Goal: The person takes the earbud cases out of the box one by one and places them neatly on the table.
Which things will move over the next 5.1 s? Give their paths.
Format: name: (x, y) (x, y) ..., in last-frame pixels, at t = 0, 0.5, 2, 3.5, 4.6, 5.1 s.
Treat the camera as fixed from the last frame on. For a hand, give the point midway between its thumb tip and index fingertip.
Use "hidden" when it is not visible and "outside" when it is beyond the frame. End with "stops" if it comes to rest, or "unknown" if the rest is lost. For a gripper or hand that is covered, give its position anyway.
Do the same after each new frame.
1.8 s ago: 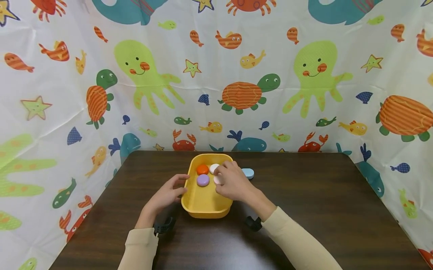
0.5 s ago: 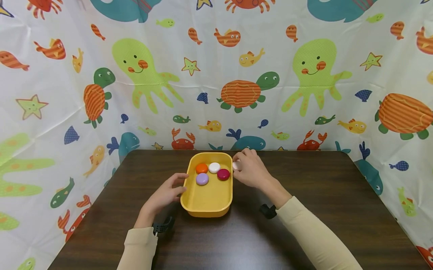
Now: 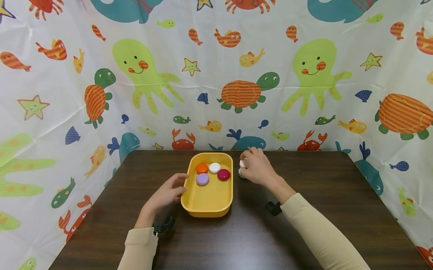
pale pink earbud case: (243, 164) (250, 162) (257, 171) hidden (263, 172) (263, 172)
right hand: (227, 163) (234, 162) (242, 170) (238, 167) (220, 162) (210, 165)

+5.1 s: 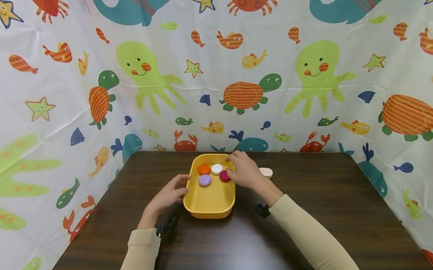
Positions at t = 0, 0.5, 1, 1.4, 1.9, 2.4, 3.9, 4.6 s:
round purple earbud case: (205, 180) (205, 180) (205, 180) (205, 180) (203, 181) (204, 184) (209, 185) (216, 181)
right hand: (212, 166) (202, 168) (196, 172) (192, 177) (189, 184) (188, 188) (194, 188) (200, 183)

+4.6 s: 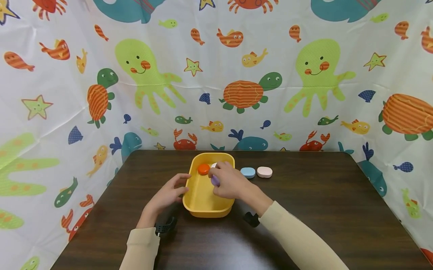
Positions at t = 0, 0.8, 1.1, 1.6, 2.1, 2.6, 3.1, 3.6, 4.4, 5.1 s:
round purple earbud case: (215, 181) (226, 175) (232, 172) (241, 168) (250, 166) (258, 163) (267, 163) (274, 165) (278, 171) (279, 172)
right hand: (199, 182) (210, 177) (215, 174) (224, 170) (232, 167) (241, 165) (250, 164) (257, 166) (261, 171) (262, 171)

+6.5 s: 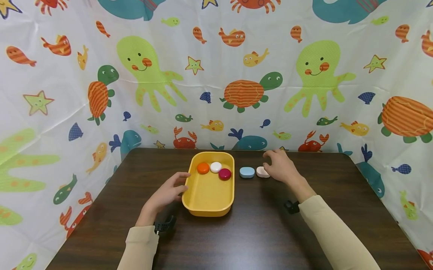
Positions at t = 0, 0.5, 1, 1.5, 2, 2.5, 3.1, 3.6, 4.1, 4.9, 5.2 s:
right hand: (250, 160) (240, 159) (232, 160) (224, 161) (215, 163) (211, 162) (207, 161) (203, 161) (199, 162) (197, 168) (198, 171)

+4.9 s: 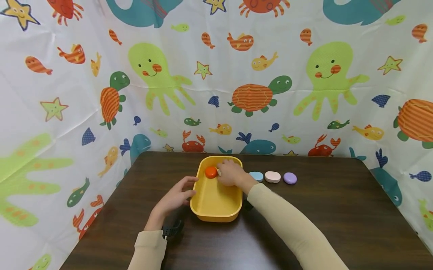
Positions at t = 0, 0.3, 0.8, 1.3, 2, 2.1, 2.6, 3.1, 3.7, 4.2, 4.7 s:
round white earbud case: (219, 173) (219, 173) (219, 177) (216, 182) (213, 187) (213, 187) (216, 187) (218, 186) (226, 183) (234, 182) (245, 179)
right hand: (205, 172) (205, 174) (203, 175) (201, 182) (198, 188) (199, 188) (200, 189) (201, 188) (209, 185) (217, 185) (227, 180)

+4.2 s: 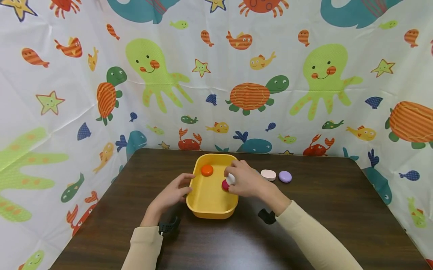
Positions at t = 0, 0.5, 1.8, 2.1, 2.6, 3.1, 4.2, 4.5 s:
round white earbud case: (231, 179) (242, 177) (249, 183) (248, 186) (249, 188) (248, 189) (250, 193) (250, 193)
right hand: (214, 182) (224, 178) (232, 184) (233, 186) (233, 188) (232, 188) (226, 175) (222, 173)

